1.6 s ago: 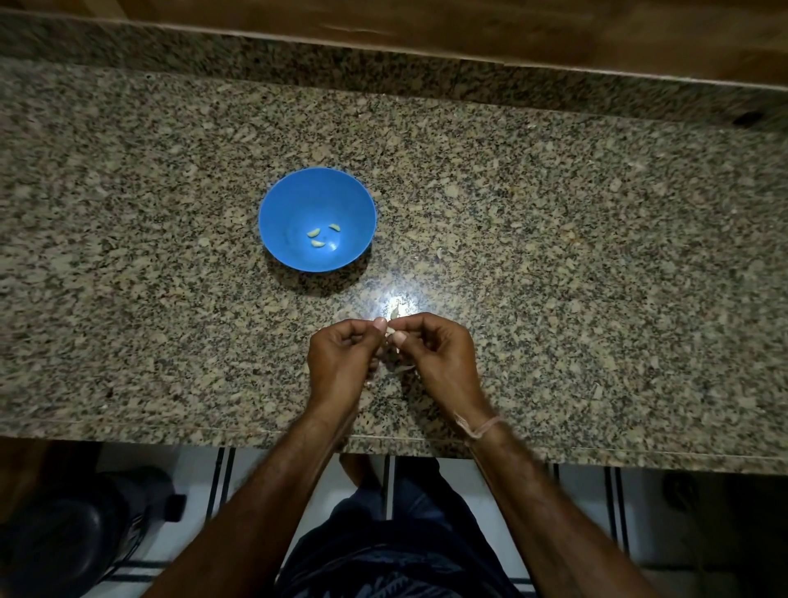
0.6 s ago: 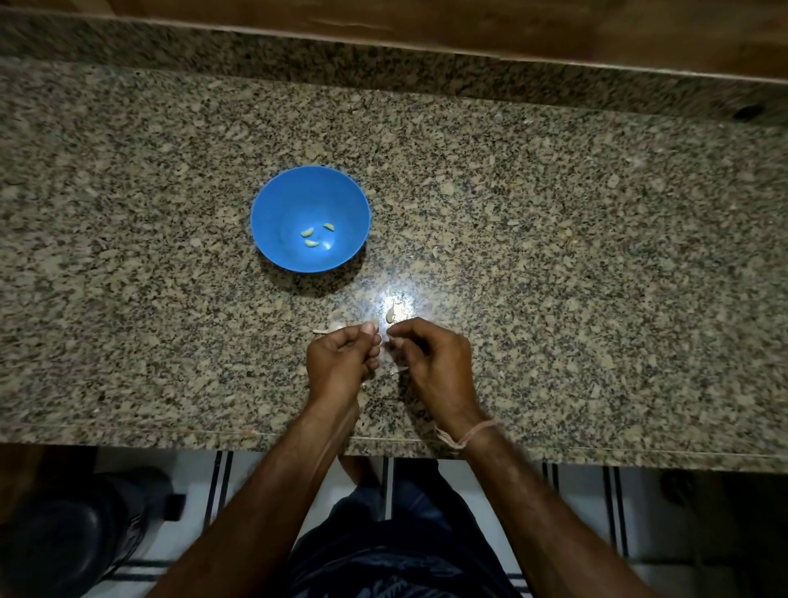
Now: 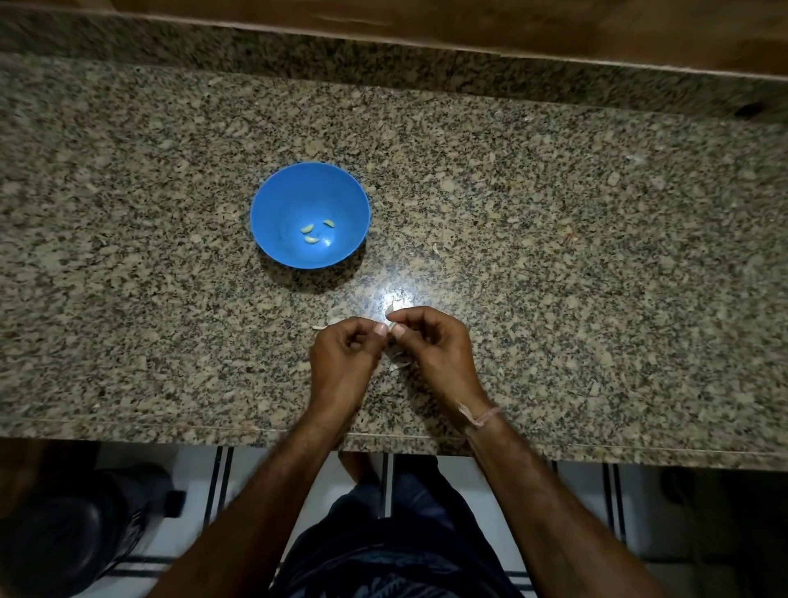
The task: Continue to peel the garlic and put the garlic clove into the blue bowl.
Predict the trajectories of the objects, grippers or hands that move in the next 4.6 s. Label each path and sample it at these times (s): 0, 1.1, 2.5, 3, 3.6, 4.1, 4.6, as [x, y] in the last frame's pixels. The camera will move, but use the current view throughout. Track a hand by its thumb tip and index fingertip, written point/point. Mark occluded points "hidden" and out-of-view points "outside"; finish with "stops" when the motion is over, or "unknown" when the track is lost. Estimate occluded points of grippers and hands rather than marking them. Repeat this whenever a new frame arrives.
garlic clove: [389, 328] [397, 338] [404, 333] [405, 331] [406, 337] [392, 341] [394, 339]
left hand: [381, 324]/[388, 333] [394, 335]/[399, 339] [390, 331]/[394, 348] [398, 336]/[400, 333] [400, 340]/[401, 336] [384, 337]/[389, 341] [385, 332]/[389, 345]
right hand: [395, 328]/[393, 320] [397, 344]/[393, 320] [406, 348]/[402, 325] [405, 344]/[402, 325] [403, 345]/[401, 325] [393, 344]/[398, 345] [397, 341]/[392, 338]

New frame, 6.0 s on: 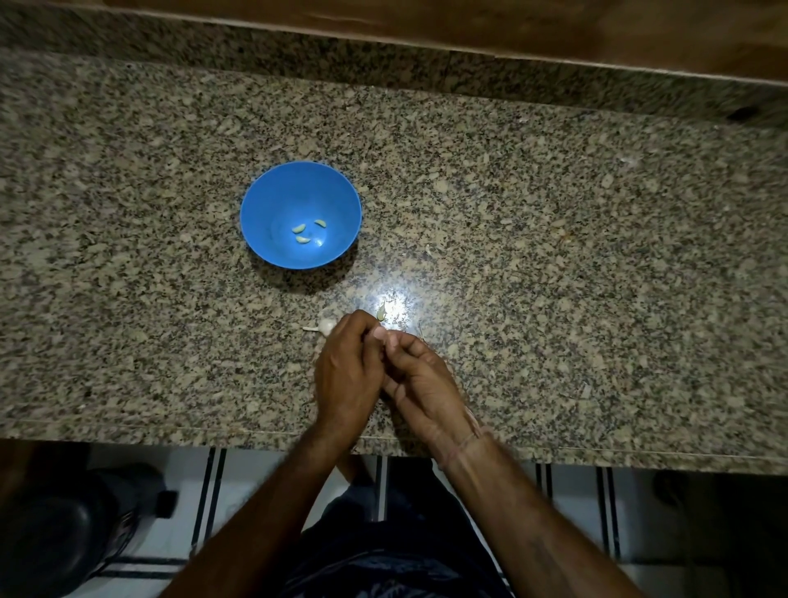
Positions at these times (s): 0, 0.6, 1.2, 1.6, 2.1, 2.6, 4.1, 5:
garlic clove: [385, 334] [401, 330] [377, 339] [304, 347] [279, 357] stops
bunch of garlic skins: [380, 314] [380, 314] [380, 314] [380, 314] [380, 314] [368, 352] [361, 369] [330, 440]
left hand: [376, 328]/[376, 340] [365, 329]/[368, 327] [369, 344]/[374, 338] [300, 351]/[298, 348] [321, 389]/[308, 376] [368, 380]/[356, 368] [323, 360]/[350, 358] [287, 417]/[319, 431]
right hand: [384, 339]/[377, 337] [406, 332]/[402, 328] [379, 342]/[379, 339] [379, 358]/[373, 337] [392, 380]/[387, 353] [482, 392]/[489, 361] [369, 357]/[364, 352] [399, 369]/[392, 315]

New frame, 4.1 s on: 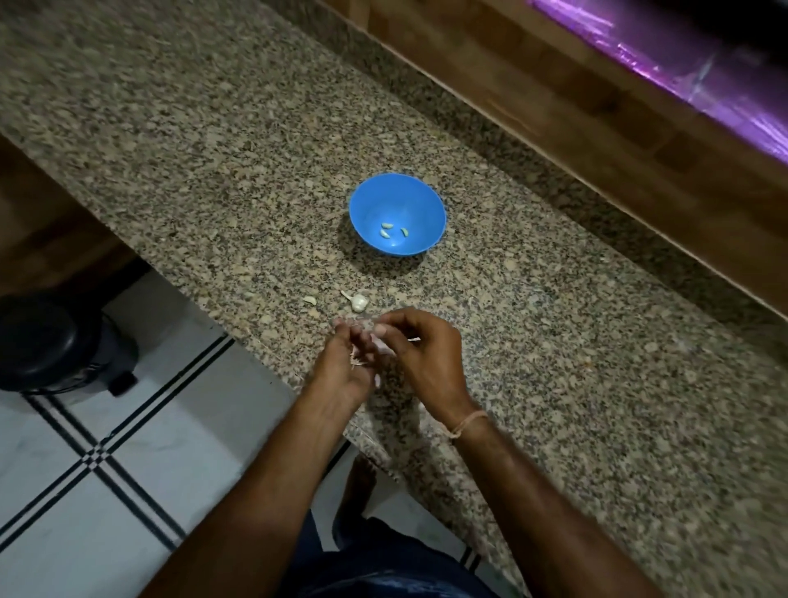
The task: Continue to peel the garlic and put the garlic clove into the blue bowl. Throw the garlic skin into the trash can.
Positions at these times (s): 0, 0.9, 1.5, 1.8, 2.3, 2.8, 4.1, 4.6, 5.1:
bunch of garlic skins: [361, 351] [301, 385] [300, 383] [296, 382] [294, 376] [231, 360] hidden hidden hidden
left hand: [341, 319]/[362, 329] [287, 340]/[303, 363] [287, 339]/[304, 362] [284, 338]/[300, 359] [281, 330]/[295, 353] [212, 317]/[219, 338] outside outside/[36, 357] outside/[3, 316]
right hand: [380, 326]/[379, 320] [391, 366]/[413, 325] [349, 375]/[367, 329] [356, 365]/[355, 329] [354, 350]/[349, 344] [278, 320]/[270, 331] outside [42, 325]/[30, 334] outside/[1, 330]

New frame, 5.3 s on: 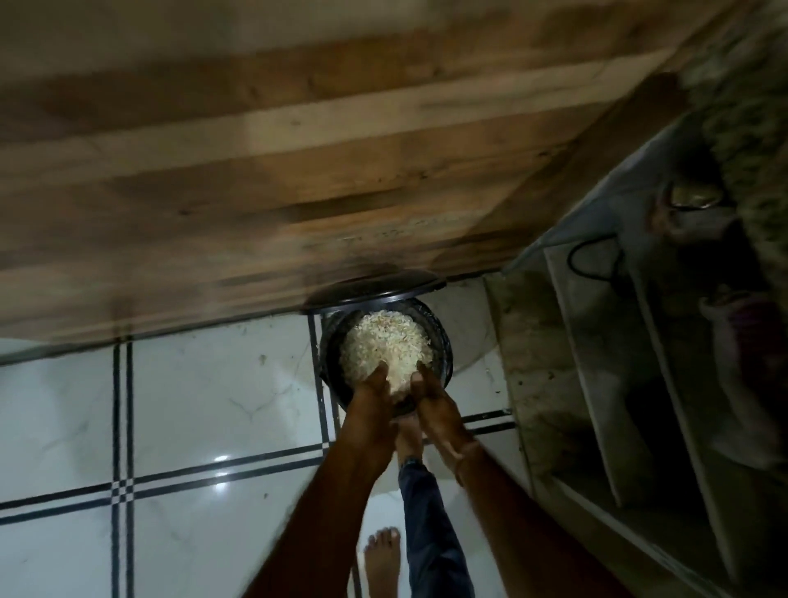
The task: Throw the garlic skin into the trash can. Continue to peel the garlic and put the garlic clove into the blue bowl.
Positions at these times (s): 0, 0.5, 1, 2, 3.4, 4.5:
left hand: [389, 365]/[401, 366] outside unknown
right hand: [421, 379]/[414, 367] outside unknown

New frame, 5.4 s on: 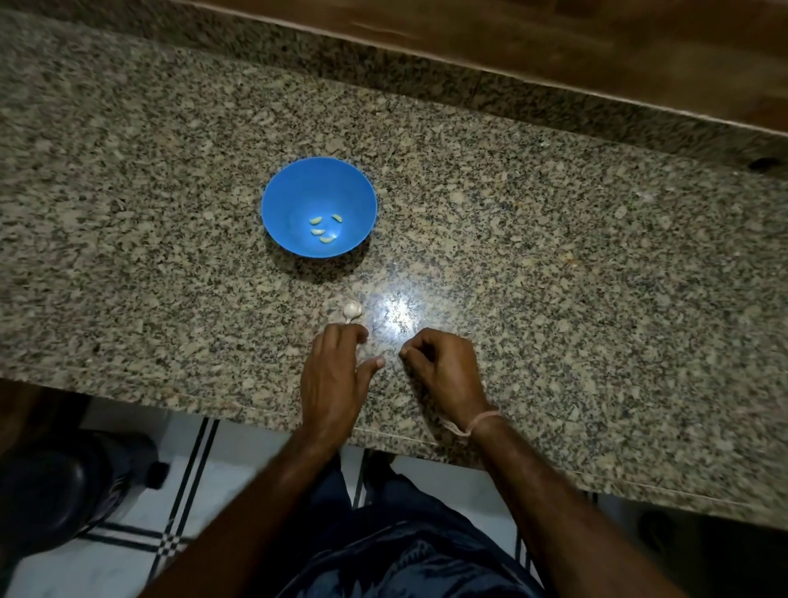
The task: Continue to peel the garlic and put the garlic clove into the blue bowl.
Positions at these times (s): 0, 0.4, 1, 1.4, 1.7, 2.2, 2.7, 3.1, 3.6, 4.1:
garlic clove: [403, 354] [401, 353] [398, 347] [403, 342] [411, 332] [409, 328] [406, 335] [400, 339] [398, 345] [392, 346]
left hand: [382, 355]/[364, 339] [387, 353]/[371, 340] [390, 341]/[393, 347] [396, 337]/[402, 345] [406, 334]/[409, 333] [403, 328]/[409, 332] [400, 331]/[404, 325] [394, 334]/[398, 341] [392, 339]/[392, 349] [386, 338]/[390, 350]
right hand: [405, 349]/[407, 358] [405, 347]/[411, 359] [400, 352]/[396, 351] [406, 343]/[406, 339] [415, 336]/[413, 332] [413, 330]/[410, 324] [408, 335]/[400, 336] [406, 334]/[405, 353] [402, 338]/[406, 361] [402, 340]/[406, 362]

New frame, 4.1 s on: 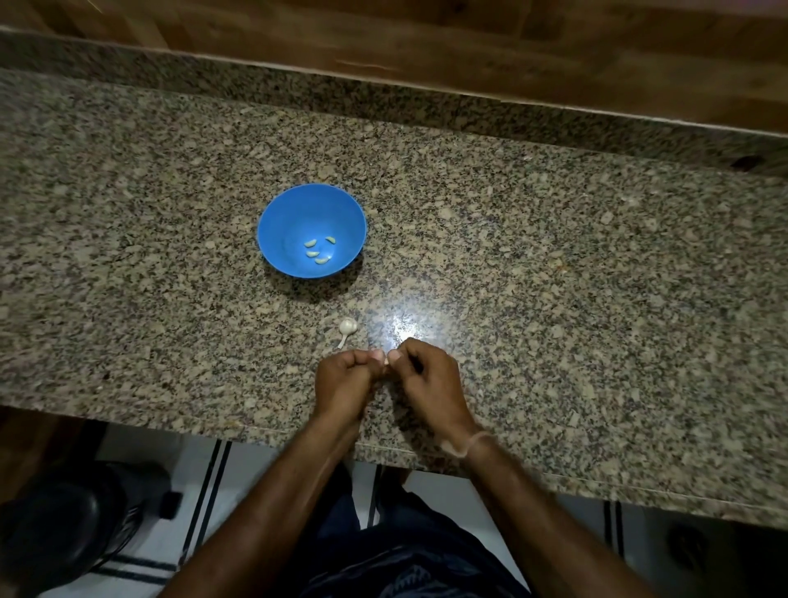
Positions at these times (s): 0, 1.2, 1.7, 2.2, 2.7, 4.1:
left hand: [380, 352]/[385, 363] [380, 341]/[383, 360] [382, 345]/[383, 359] [384, 347]/[387, 357] [376, 353]/[381, 356] [382, 352]/[383, 347]
right hand: [395, 352]/[399, 374] [392, 346]/[391, 366] [396, 348]/[398, 370] [395, 349]/[401, 369] [392, 353]/[394, 365] [394, 353]/[394, 353]

